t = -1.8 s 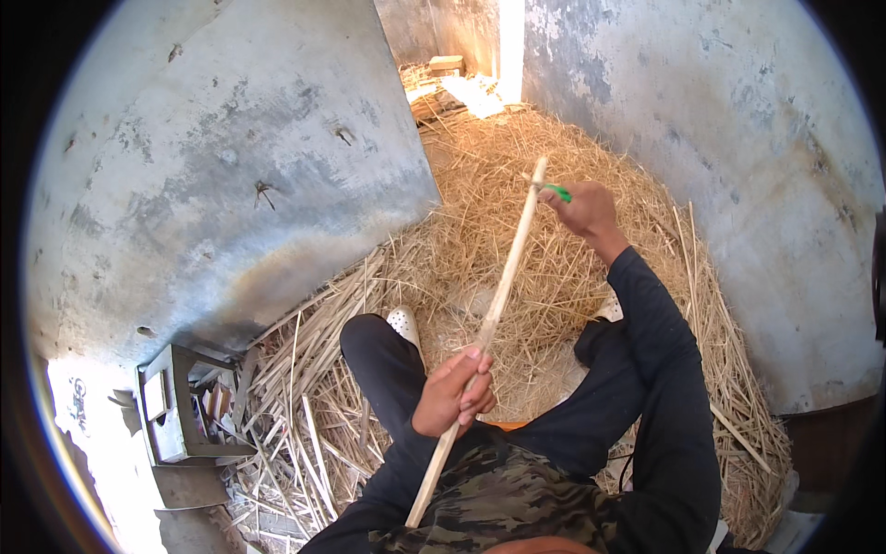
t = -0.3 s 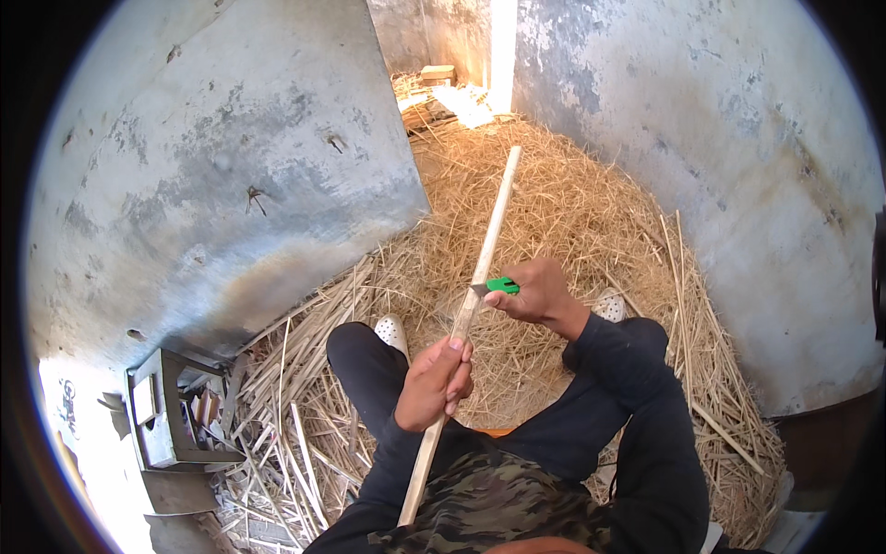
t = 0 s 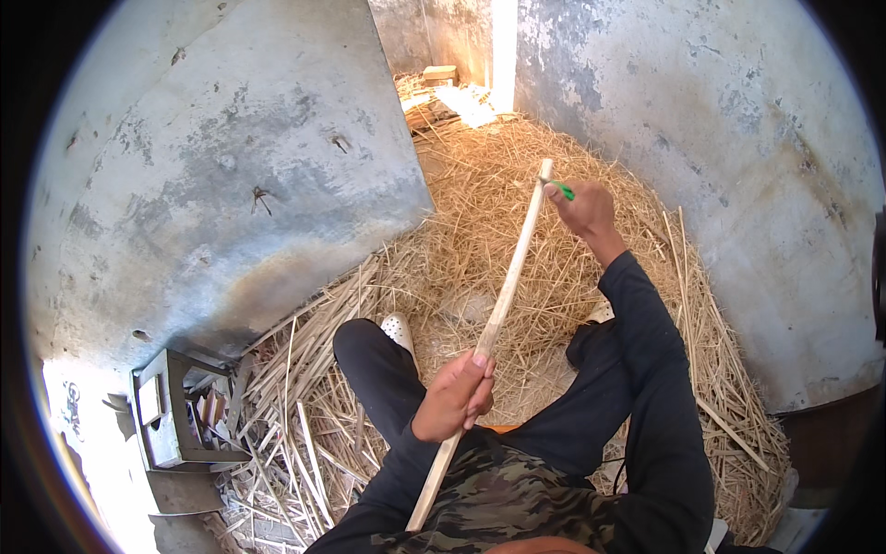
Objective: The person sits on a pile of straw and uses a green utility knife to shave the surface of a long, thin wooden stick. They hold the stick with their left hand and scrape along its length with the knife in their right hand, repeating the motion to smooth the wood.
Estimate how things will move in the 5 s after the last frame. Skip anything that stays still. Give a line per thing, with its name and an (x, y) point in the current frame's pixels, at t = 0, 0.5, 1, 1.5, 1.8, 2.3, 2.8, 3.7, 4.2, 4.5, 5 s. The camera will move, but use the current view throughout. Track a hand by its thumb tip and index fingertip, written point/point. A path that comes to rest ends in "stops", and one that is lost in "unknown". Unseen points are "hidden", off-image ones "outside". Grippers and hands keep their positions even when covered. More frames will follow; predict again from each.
long thin wooden stick: (490, 332) (457, 309) (466, 324) (481, 337) (447, 320) (458, 315) (468, 332) (458, 325) (456, 310) (457, 316) (466, 322)
green utility knife: (562, 190) (499, 275) (524, 217) (562, 179) (545, 206) (506, 237) (530, 211) (536, 213) (487, 275) (490, 264) (509, 224)
left hand: (479, 354)/(489, 377) (452, 325)/(465, 344) (460, 338)/(473, 358) (482, 367)/(489, 385) (445, 340)/(461, 354) (456, 330)/(470, 346) (465, 351)/(475, 367) (448, 346)/(467, 361) (445, 322)/(453, 342) (445, 326)/(454, 347) (452, 336)/(463, 362)
right hand: (543, 191)/(562, 207) (484, 287)/(517, 275) (504, 234)/(527, 236) (554, 179)/(577, 198) (524, 204)/(552, 224) (493, 247)/(528, 248) (510, 227)/(536, 234) (519, 216)/(550, 234) (471, 296)/(509, 280) (475, 275)/(514, 267) (493, 239)/(533, 230)

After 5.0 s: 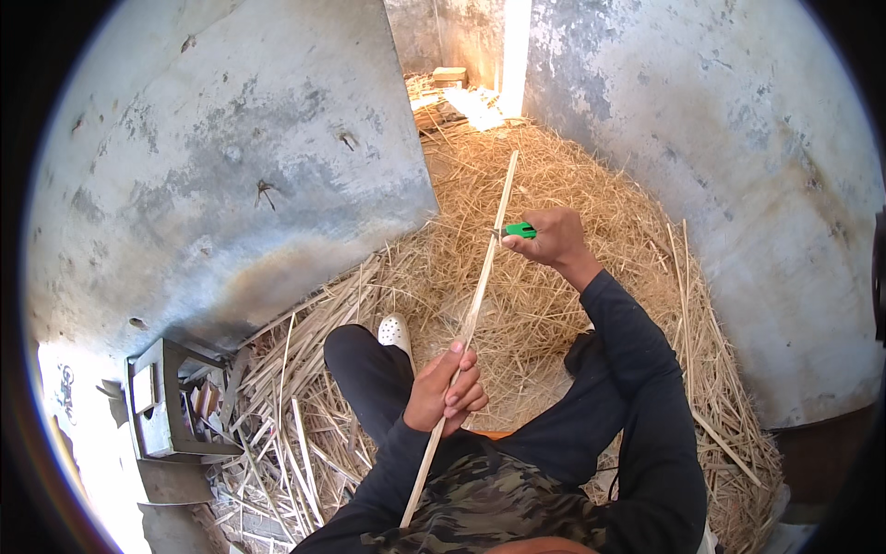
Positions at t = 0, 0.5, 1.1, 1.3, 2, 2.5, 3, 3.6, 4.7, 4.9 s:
long thin wooden stick: (469, 327) (499, 356) (473, 305) (471, 310) (467, 315) (549, 360) (470, 313) (472, 322) (460, 330) (455, 330)
green utility knife: (516, 230) (591, 174) (510, 274) (510, 272) (501, 289) (588, 187) (505, 291) (521, 225) (497, 265) (491, 257)
left hand: (455, 340)/(465, 367) (475, 385)/(481, 412) (461, 315)/(475, 340) (461, 319)/(473, 343) (458, 328)/(468, 352) (510, 394)/(512, 419) (459, 334)/(480, 326) (468, 339)/(485, 329) (460, 349)/(462, 325) (461, 354)/(455, 323)
right hand: (500, 244)/(539, 237) (566, 178)/(593, 196) (495, 284)/(535, 275) (495, 278)/(527, 269) (485, 301)/(523, 287) (575, 171)/(596, 203) (493, 304)/(535, 285) (500, 247)/(542, 244) (481, 283)/(514, 277) (475, 280)/(518, 281)

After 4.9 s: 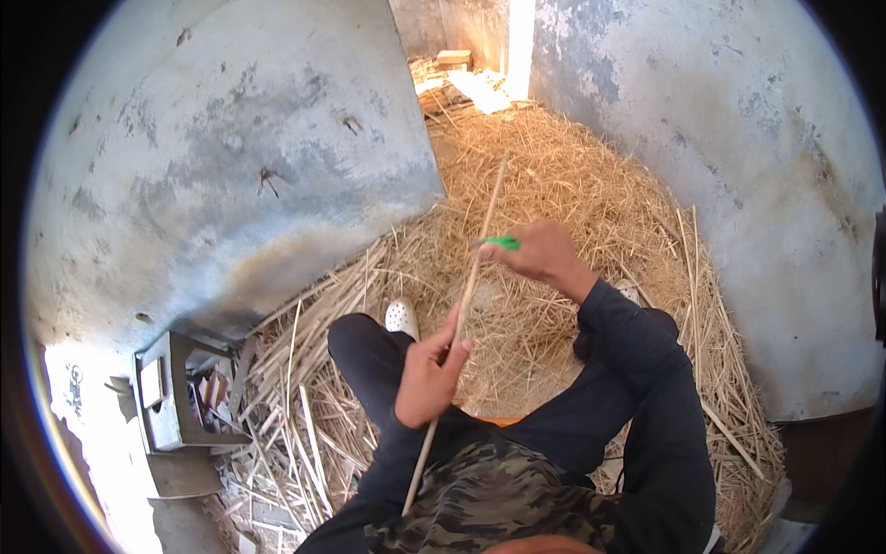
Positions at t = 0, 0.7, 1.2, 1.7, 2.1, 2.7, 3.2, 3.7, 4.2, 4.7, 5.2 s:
long thin wooden stick: (462, 317) (463, 309) (466, 317) (470, 320) (472, 324) (462, 312) (490, 350) (469, 304) (468, 311) (473, 319) (472, 341)
green utility knife: (500, 242) (499, 246) (539, 212) (495, 294) (520, 230) (500, 259) (578, 167) (507, 246) (504, 254) (520, 218) (606, 163)
left hand: (469, 343)/(462, 310) (465, 347)/(463, 309) (468, 350)/(464, 318) (470, 355)/(462, 317) (468, 363)/(469, 324) (459, 351)/(462, 314) (471, 394)/(472, 361) (472, 338)/(466, 307) (471, 344)/(462, 309) (477, 353)/(470, 313) (470, 373)/(465, 342)
right hand: (483, 266)/(527, 267) (493, 243)/(528, 246) (522, 217)/(555, 232) (482, 301)/(517, 287) (497, 249)/(528, 250) (483, 272)/(520, 264) (551, 166)/(580, 194) (488, 263)/(525, 260) (483, 282)/(518, 268) (501, 233)/(541, 230) (585, 152)/(611, 185)

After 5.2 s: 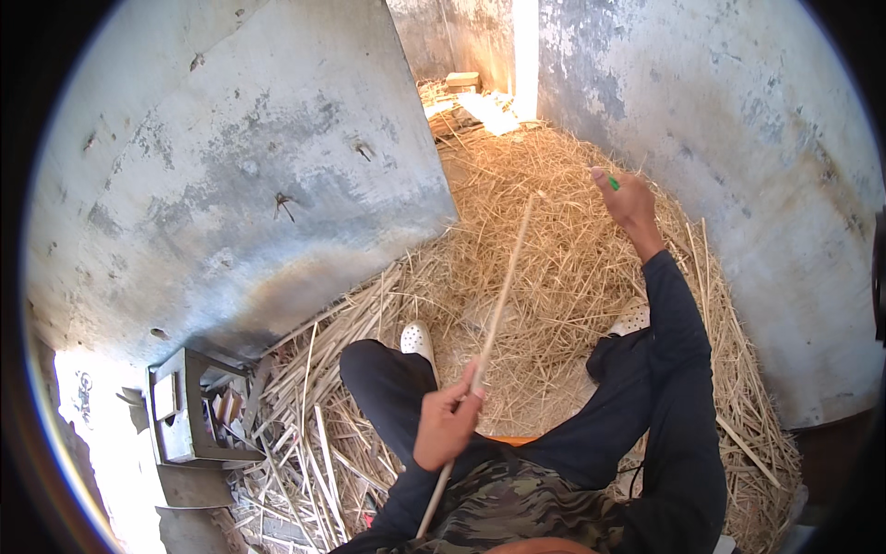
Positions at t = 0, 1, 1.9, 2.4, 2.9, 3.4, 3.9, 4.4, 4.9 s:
long thin wooden stick: (485, 360) (485, 339) (480, 335) (472, 323) (482, 348) (470, 338) (481, 344) (487, 360) (484, 345)
green utility knife: (612, 181) (516, 294) (519, 286) (507, 276) (548, 198) (514, 301) (521, 253) (540, 232) (527, 246)
left hand: (483, 392)/(478, 362) (488, 377)/(482, 340) (467, 366)/(477, 339) (464, 350)/(468, 321) (474, 379)/(480, 349) (461, 368)/(465, 339) (481, 380)/(477, 347) (486, 391)/(478, 356) (484, 387)/(477, 352)
right hand: (591, 171)/(618, 202) (506, 291)/(525, 281) (509, 294)/(548, 286) (492, 290)/(531, 273) (534, 197)/(568, 212) (500, 309)/(535, 295) (508, 266)/(541, 264) (511, 260)/(547, 268) (511, 253)/(544, 257)

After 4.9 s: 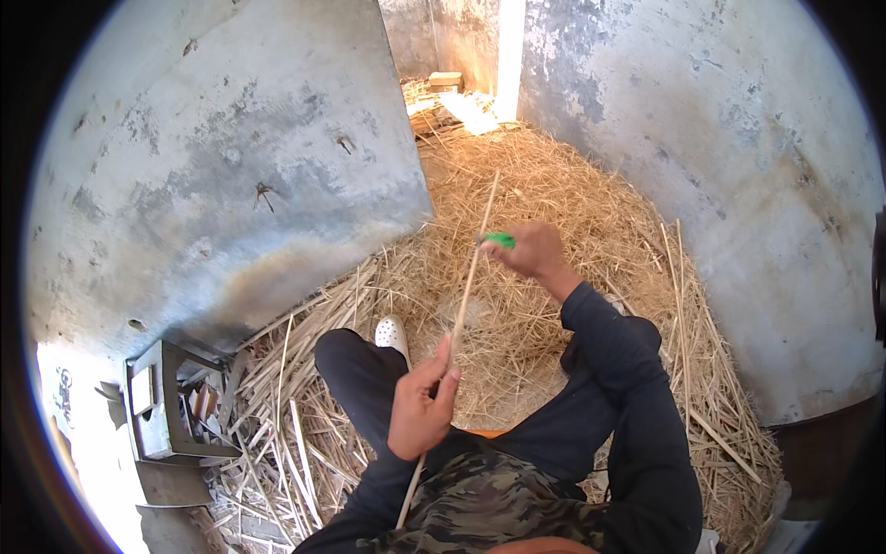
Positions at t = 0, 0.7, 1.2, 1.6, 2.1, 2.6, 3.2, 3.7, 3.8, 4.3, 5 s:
long thin wooden stick: (455, 334) (443, 313) (454, 322) (466, 339) (446, 331) (441, 324) (463, 345) (450, 327) (448, 324) (453, 329) (468, 346)
green utility knife: (498, 240) (473, 285) (495, 245) (530, 199) (500, 250) (478, 286) (573, 180) (499, 251) (484, 291) (486, 295) (542, 197)
left hand: (456, 375)/(448, 340) (438, 348)/(435, 316) (450, 356)/(447, 323) (460, 372)/(460, 340) (433, 358)/(447, 338) (434, 351)/(443, 326) (444, 383)/(459, 363) (434, 352)/(456, 340) (433, 351)/(455, 340) (434, 355)/(458, 344) (448, 372)/(473, 363)
right hand: (482, 246)/(515, 251) (459, 295)/(500, 282) (476, 259)/(511, 262) (512, 206)/(536, 215) (486, 255)/(520, 261) (461, 307)/(502, 284) (555, 174)/(575, 206) (474, 278)/(511, 272) (468, 299)/(507, 289) (471, 305)/(500, 291) (523, 206)/(554, 221)

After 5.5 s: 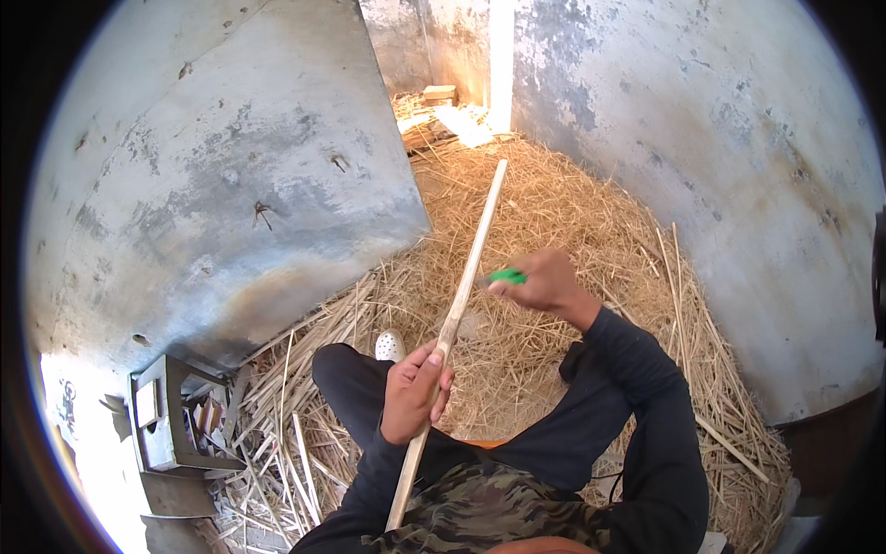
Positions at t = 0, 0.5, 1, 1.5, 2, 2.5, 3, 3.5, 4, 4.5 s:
long thin wooden stick: (448, 331) (454, 345) (466, 372) (444, 340) (444, 337) (458, 349) (450, 336) (441, 324) (450, 330) (464, 353)
green utility knife: (504, 277) (529, 210) (595, 189) (492, 276) (494, 260) (530, 205) (551, 200) (484, 283) (494, 267) (546, 202)
left hand: (435, 355)/(454, 343) (447, 372)/(467, 362) (443, 400)/(463, 389) (431, 361)/(448, 348) (434, 359)/(452, 346) (447, 374)/(463, 361) (433, 361)/(454, 355) (433, 341)/(451, 335) (445, 350)/(459, 341) (463, 389)/(476, 382)
right hand: (494, 283)/(523, 280) (509, 219)/(538, 229) (568, 177)/(588, 209) (473, 294)/(512, 285) (477, 276)/(519, 265) (516, 209)/(551, 217) (533, 198)/(560, 224) (467, 302)/(504, 286) (480, 272)/(508, 272) (539, 195)/(562, 216)

